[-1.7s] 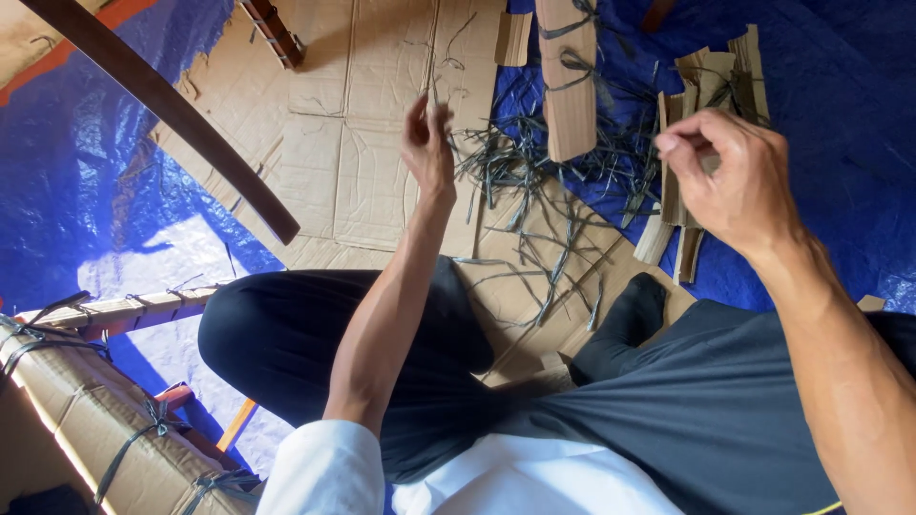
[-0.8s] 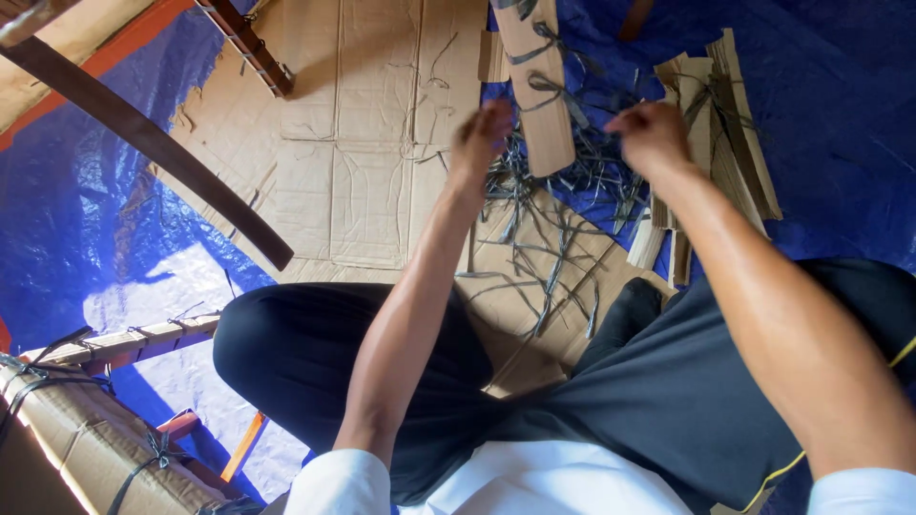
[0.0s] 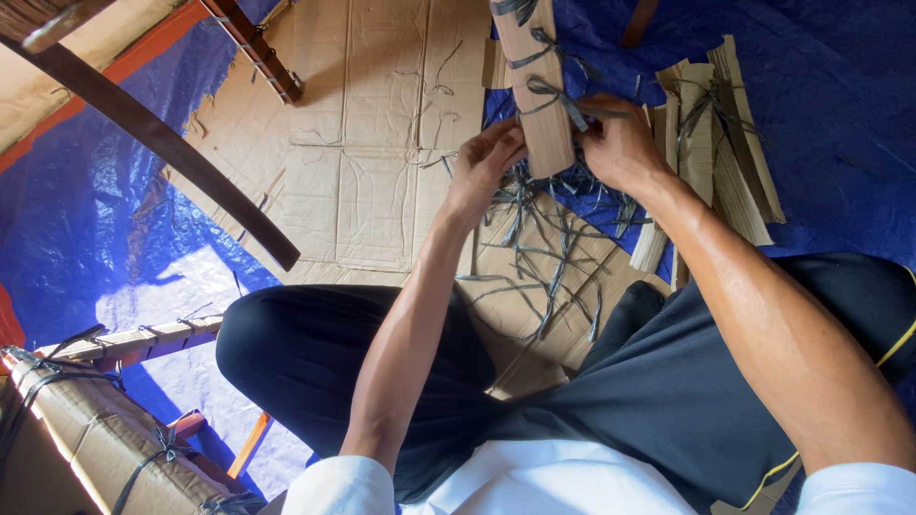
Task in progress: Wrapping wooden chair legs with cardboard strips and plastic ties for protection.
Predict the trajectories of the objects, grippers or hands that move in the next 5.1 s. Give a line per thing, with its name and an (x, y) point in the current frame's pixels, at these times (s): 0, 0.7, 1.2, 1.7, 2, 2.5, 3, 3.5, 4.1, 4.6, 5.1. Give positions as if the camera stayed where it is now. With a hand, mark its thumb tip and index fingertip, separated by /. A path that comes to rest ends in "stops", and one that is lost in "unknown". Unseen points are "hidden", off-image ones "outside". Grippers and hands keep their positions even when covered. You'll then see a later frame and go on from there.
dark plastic tie: (587, 120) (535, 176) (548, 174) (567, 146) (562, 144) (563, 152) (562, 141) (560, 137) (564, 137) (561, 135) (564, 128)
left hand: (511, 133)/(522, 116) (507, 154)/(511, 136) (541, 191)/(540, 177) (568, 142)/(562, 127) (563, 125)/(559, 117) (554, 142)/(552, 176) (535, 154)/(547, 154) (517, 135)/(528, 145) (523, 135)/(534, 145) (520, 136)/(530, 146) (561, 134)/(562, 129)
right hand: (583, 130)/(569, 115) (595, 170)/(573, 162) (562, 158)/(556, 143) (565, 153)/(558, 142) (564, 153)/(558, 152) (569, 161)/(576, 151) (611, 119)/(606, 125) (598, 128)/(594, 137) (582, 139)/(589, 140) (584, 143)/(589, 134) (565, 130)/(565, 126)

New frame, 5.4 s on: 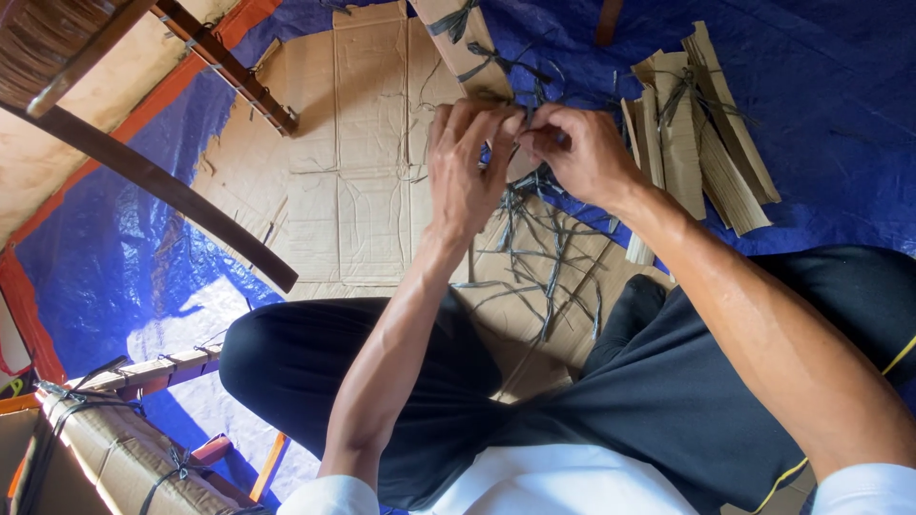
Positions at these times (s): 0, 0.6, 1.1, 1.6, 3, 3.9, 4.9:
dark plastic tie: (524, 132) (536, 144) (528, 132) (524, 133) (517, 149) stops
left hand: (512, 126)/(514, 115) (529, 152)/(522, 134) (515, 141)/(522, 120) (509, 149)/(504, 131) (508, 178)/(509, 178) (509, 185)/(508, 190) (523, 238)/(522, 234)
right hand: (527, 137)/(524, 139) (539, 142)/(543, 130) (535, 135)/(544, 127) (545, 135)/(542, 133) (532, 170)/(527, 179) (534, 174)/(530, 181) (540, 207)/(547, 208)

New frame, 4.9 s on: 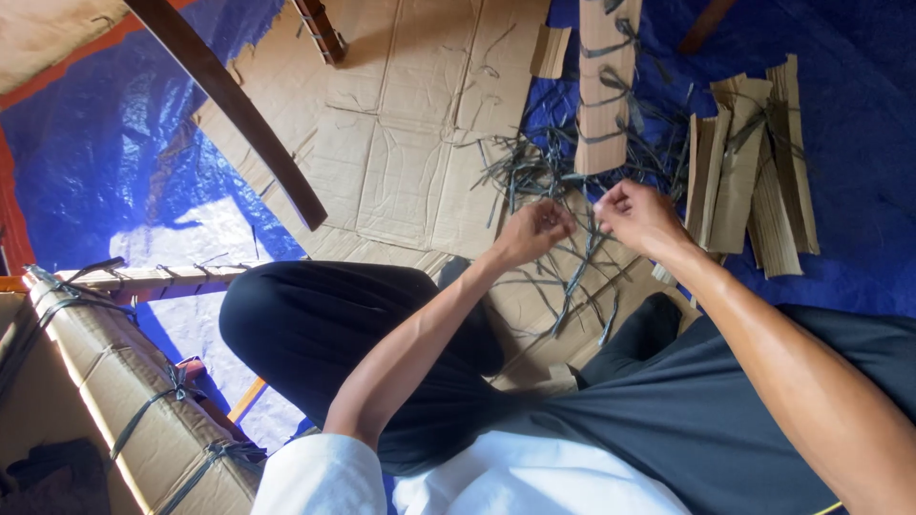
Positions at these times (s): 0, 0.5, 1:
left hand: (571, 228)/(569, 224) (493, 246)/(486, 235) (516, 248)/(513, 237)
right hand: (600, 202)/(604, 204) (720, 226)/(772, 211) (689, 229)/(715, 226)

